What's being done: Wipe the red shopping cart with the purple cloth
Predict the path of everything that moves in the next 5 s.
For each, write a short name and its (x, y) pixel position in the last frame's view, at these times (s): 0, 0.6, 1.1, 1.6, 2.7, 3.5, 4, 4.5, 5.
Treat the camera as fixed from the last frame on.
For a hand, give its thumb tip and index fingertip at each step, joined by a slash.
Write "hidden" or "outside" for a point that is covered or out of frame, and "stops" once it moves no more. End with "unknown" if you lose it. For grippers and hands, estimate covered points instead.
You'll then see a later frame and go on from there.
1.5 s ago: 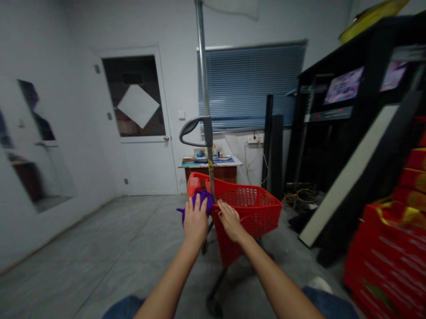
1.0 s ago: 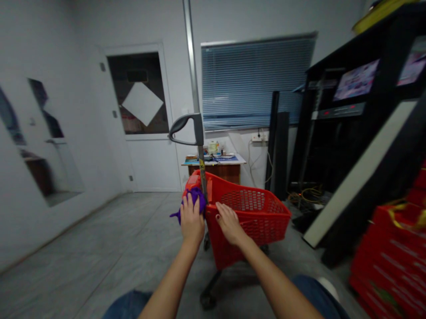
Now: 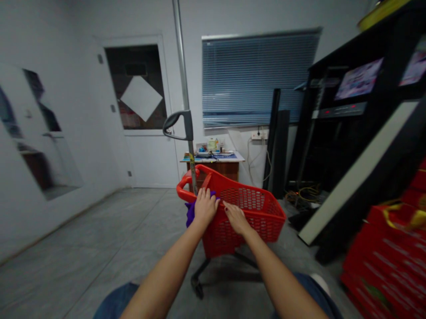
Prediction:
red shopping cart: (232, 214) (230, 213) (229, 214) (229, 214) (228, 213) (228, 212) (224, 211) stops
purple cloth: (198, 208) (188, 208) (190, 209) (199, 213) (201, 215) (211, 219) (214, 221) (212, 223) (209, 220)
left hand: (218, 200)/(214, 195) (210, 198)/(208, 191) (212, 203)/(212, 199) (220, 204)/(217, 203) (222, 208)/(219, 200) (229, 211)/(226, 207) stops
right hand: (225, 208)/(222, 202) (222, 213)/(222, 205) (223, 214)/(223, 205) (226, 216)/(228, 206) (230, 220)/(231, 209) (237, 225)/(239, 213) (234, 228)/(236, 216) (236, 230)/(236, 217) (241, 233)/(243, 219)

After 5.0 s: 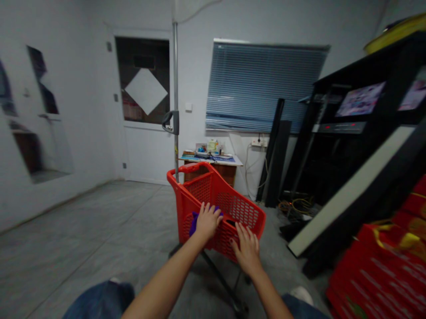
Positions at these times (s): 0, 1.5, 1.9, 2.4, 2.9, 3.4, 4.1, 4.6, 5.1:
red shopping cart: (214, 214) (212, 209) (210, 210) (209, 209) (204, 206) stops
purple cloth: (201, 222) (205, 225) (210, 235) (207, 232) (181, 235) (183, 230) (190, 240) (177, 239) (179, 232)
left hand: (221, 216)/(220, 211) (217, 215)/(217, 213) (223, 223)/(222, 220) (222, 229)/(221, 226) (208, 223)/(206, 224) (201, 220)/(202, 218) (208, 228)/(208, 227) (198, 223)/(198, 224) (191, 222)/(190, 218)
right hand: (232, 238)/(236, 224) (220, 243)/(227, 226) (223, 243)/(229, 226) (223, 240)/(228, 225) (211, 235)/(215, 221) (207, 236)/(210, 222) (223, 229)/(223, 220) (209, 236)/(211, 225) (206, 235)/(209, 224)

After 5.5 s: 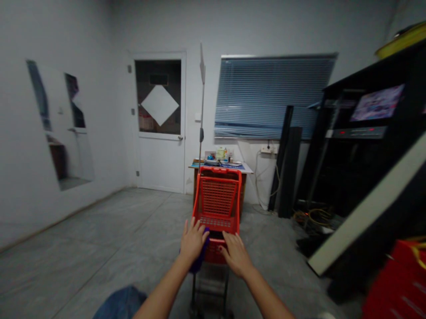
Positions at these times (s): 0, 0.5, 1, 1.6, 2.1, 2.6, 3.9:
red shopping cart: (215, 215) (216, 216) (218, 217) (223, 217) stops
right hand: (219, 246)/(221, 232) (222, 248)/(224, 232) (216, 253)/(221, 236) (216, 255)/(220, 237) (216, 255)/(221, 237) (216, 257)/(221, 239) (224, 239)/(225, 225)

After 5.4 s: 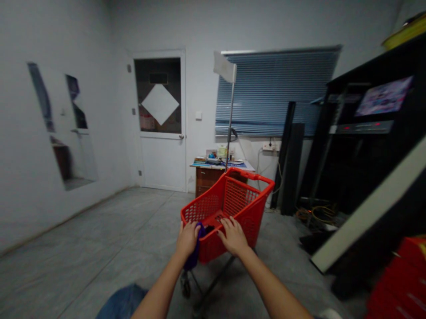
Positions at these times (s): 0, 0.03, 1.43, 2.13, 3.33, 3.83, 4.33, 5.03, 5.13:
red shopping cart: (226, 216) (227, 216) (239, 221) (239, 223) (243, 226) stops
purple cloth: (194, 246) (192, 246) (192, 242) (198, 240) (194, 236) (199, 234) (208, 231) (213, 232) (213, 231)
left hand: (198, 226)/(200, 225) (198, 226)/(200, 225) (210, 226)/(209, 225) (216, 224)/(214, 221) (214, 220)/(212, 221) (214, 223)/(213, 217) (219, 226)/(218, 215) (223, 224)/(223, 216) (225, 223)/(224, 216)
right hand: (218, 229)/(221, 219) (218, 229)/(221, 219) (225, 230)/(230, 219) (231, 229)/(237, 217) (236, 228)/(243, 216) (237, 228)/(242, 216) (235, 230)/(240, 216) (250, 224)/(256, 213) (247, 225)/(255, 213)

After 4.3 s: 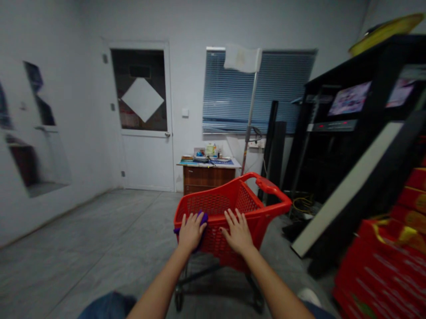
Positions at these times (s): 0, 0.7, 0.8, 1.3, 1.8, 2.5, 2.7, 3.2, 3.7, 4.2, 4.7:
purple cloth: (194, 229) (199, 230) (199, 229) (201, 229) (215, 229) (213, 228) (221, 227) (216, 225) (216, 226) (222, 224) (218, 226)
left hand: (205, 224)/(204, 213) (209, 221)/(209, 214) (210, 220)/(210, 214) (209, 220)/(210, 213) (222, 220)/(223, 212) (219, 219)/(221, 210) (228, 220)/(230, 210) (224, 219)/(226, 209) (222, 217)/(224, 208) (226, 213)/(228, 204) (223, 210)/(226, 203)
right hand: (221, 227)/(225, 212) (234, 219)/(241, 208) (232, 220)/(240, 209) (238, 221)/(246, 208) (239, 223)/(249, 209) (240, 228)/(251, 210) (236, 227)/(247, 210) (245, 225)/(258, 208) (250, 226)/(268, 208) (247, 225)/(257, 204) (243, 219)/(249, 201)

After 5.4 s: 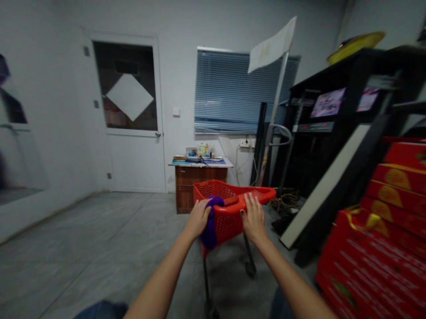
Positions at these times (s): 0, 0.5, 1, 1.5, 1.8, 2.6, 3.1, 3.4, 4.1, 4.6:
red shopping cart: (226, 214) (225, 214) (223, 213) (221, 211) (221, 211) (220, 213) (219, 211) (219, 211) (216, 213) (214, 212)
purple cloth: (209, 222) (203, 217) (200, 215) (211, 207) (191, 213) (199, 214) (196, 212) (216, 214) (215, 216) (208, 218)
left hand: (210, 206)/(214, 200) (223, 210)/(224, 200) (220, 206)/(218, 195) (216, 202)/(214, 192) (199, 196)/(196, 190) (205, 197)/(203, 189) (204, 197)/(204, 188) (223, 203)/(225, 193) (222, 206)/(223, 195) (209, 208)/(211, 196)
right hand: (240, 210)/(245, 195) (237, 211)/(244, 195) (231, 211)/(237, 195) (223, 212)/(232, 196) (221, 213)/(231, 196) (231, 214)/(239, 197) (227, 215)/(233, 198) (228, 215)/(234, 198) (227, 218)/(238, 199) (220, 220)/(222, 200)

